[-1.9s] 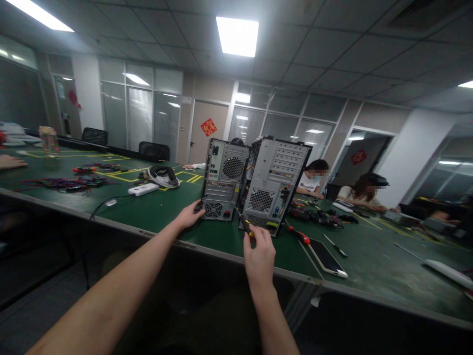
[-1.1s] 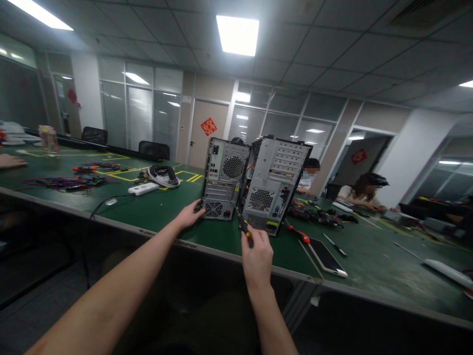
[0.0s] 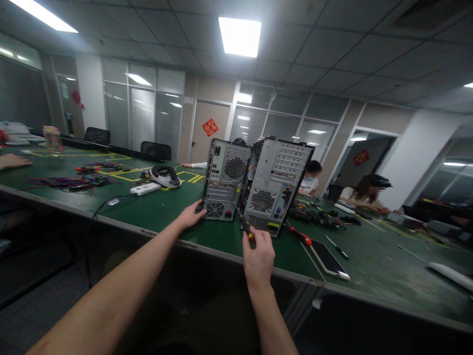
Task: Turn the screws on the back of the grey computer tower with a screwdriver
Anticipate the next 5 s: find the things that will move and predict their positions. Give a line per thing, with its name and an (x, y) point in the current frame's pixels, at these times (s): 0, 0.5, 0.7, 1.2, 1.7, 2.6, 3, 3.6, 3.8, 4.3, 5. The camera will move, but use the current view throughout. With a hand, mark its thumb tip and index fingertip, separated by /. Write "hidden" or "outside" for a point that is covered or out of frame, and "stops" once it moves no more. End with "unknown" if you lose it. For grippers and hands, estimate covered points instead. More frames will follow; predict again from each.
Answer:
yellow and black screwdriver: (247, 229) (246, 225) (244, 220) (241, 215) (242, 216) (240, 215) (241, 214) (245, 233) (230, 252) (227, 261) (225, 260)
left hand: (206, 211)/(203, 201) (206, 211)/(203, 200) (206, 211)/(203, 200) (206, 211)/(203, 200) (206, 211)/(203, 200) (206, 211)/(204, 200) (206, 211)/(203, 200) (186, 202)/(187, 199) (166, 203)/(167, 199) (161, 206)/(163, 206) (199, 214)/(197, 215)
right hand: (248, 232)/(248, 227) (246, 228)/(246, 223) (243, 225)/(244, 222) (243, 223)/(243, 220) (243, 224)/(244, 221) (242, 224)/(243, 221) (242, 220)/(244, 219) (243, 236)/(245, 236) (232, 256)/(231, 256) (226, 267)/(227, 263) (226, 270)/(227, 264)

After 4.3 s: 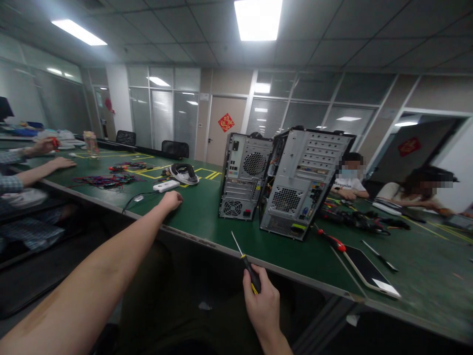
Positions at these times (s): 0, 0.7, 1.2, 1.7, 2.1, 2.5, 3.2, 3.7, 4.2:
yellow and black screwdriver: (247, 264) (245, 264) (251, 263) (248, 261) (247, 259) (247, 259) (237, 245) (234, 240) (233, 239)
left hand: (181, 203)/(182, 203) (217, 214)/(215, 214) (230, 222)/(230, 220) (231, 226)/(230, 224) (232, 226)/(231, 225) (231, 227)/(232, 226) (229, 219)/(222, 215) (224, 219)/(220, 214) (224, 222)/(226, 216)
right hand: (247, 272)/(247, 267) (247, 275)/(247, 268) (252, 274)/(252, 266) (250, 273)/(249, 262) (250, 272)/(249, 260) (250, 271)/(249, 259) (238, 252)/(238, 244) (234, 245)/(235, 240) (235, 245)/(235, 239)

